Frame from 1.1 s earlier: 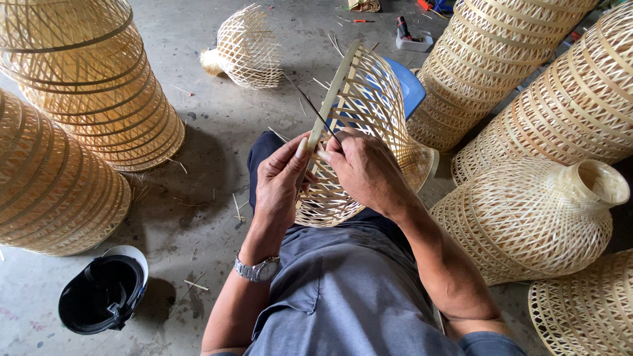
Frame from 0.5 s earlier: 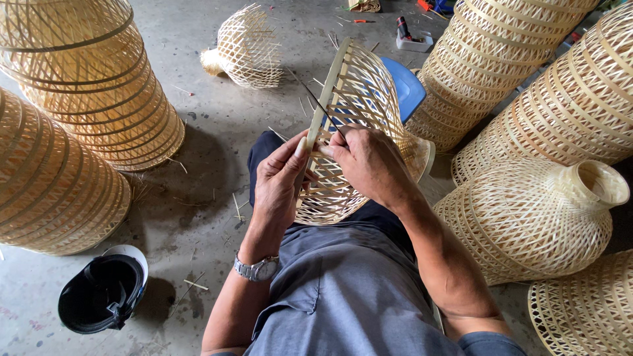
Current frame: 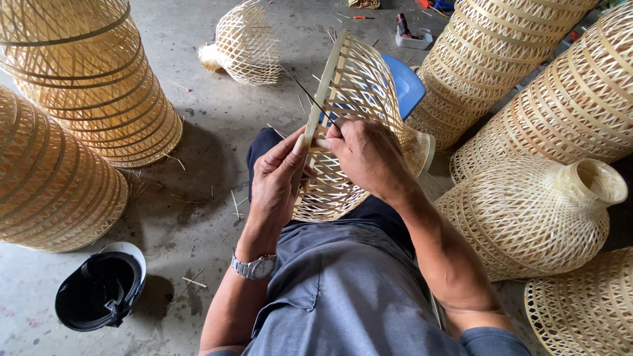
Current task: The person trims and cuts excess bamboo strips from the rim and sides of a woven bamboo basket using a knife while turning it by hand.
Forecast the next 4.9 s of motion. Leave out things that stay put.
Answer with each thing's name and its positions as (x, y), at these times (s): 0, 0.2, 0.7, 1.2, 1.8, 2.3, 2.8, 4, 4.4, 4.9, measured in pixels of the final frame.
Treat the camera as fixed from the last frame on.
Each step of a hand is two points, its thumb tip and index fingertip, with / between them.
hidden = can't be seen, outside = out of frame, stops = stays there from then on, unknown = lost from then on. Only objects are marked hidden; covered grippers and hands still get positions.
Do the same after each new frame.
vase-shaped woven bamboo basket: (361, 117) (358, 114) (360, 119) (357, 117) (361, 121) (348, 121) (366, 120) (373, 134) (371, 135) (375, 127)
dark-bladed knife with wooden handle: (331, 122) (331, 130) (317, 154) (311, 158) (312, 167) (459, 162) (467, 161) (474, 163) (470, 162) (476, 164)
left hand: (301, 147)/(308, 128) (298, 144)/(306, 126) (301, 148)/(308, 129) (299, 148)/(305, 126) (295, 143)/(301, 129) (262, 138)/(270, 126) (285, 144)/(282, 130) (296, 151)/(296, 133) (297, 158)/(293, 138) (287, 156)/(292, 136)
right hand: (324, 140)/(336, 141) (323, 147)/(333, 144) (328, 150)/(321, 132) (314, 152)/(315, 135) (319, 153)/(316, 139) (438, 158)/(441, 176) (436, 160)/(442, 179) (445, 164)/(451, 178) (440, 161)/(445, 175) (447, 164)/(449, 180)

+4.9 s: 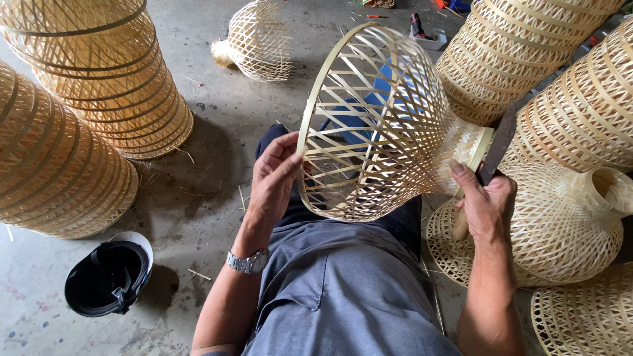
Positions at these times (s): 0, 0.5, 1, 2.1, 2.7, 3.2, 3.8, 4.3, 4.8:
vase-shaped woven bamboo basket: (387, 129) (392, 122) (390, 130) (384, 144) (383, 141) stops
dark-bladed knife with wooden handle: (488, 170) (494, 172) (489, 178) (476, 182) (475, 182) (475, 183) (468, 184) (475, 183) (475, 181)
left hand: (298, 154)/(303, 134) (298, 136)/(301, 115) (308, 129)/(311, 117) (321, 149)/(318, 125) (310, 155)/(310, 136) (308, 159)/(308, 135) (319, 157)/(316, 138) (295, 155)/(307, 138) (305, 160)/(308, 146)
right hand: (458, 169)/(459, 185) (461, 170)/(462, 177) (457, 175)/(465, 201) (449, 180)/(462, 209) (449, 180)/(448, 192) (448, 180)/(453, 203) (442, 183)/(442, 189) (448, 182)/(447, 189) (449, 184)/(449, 192)

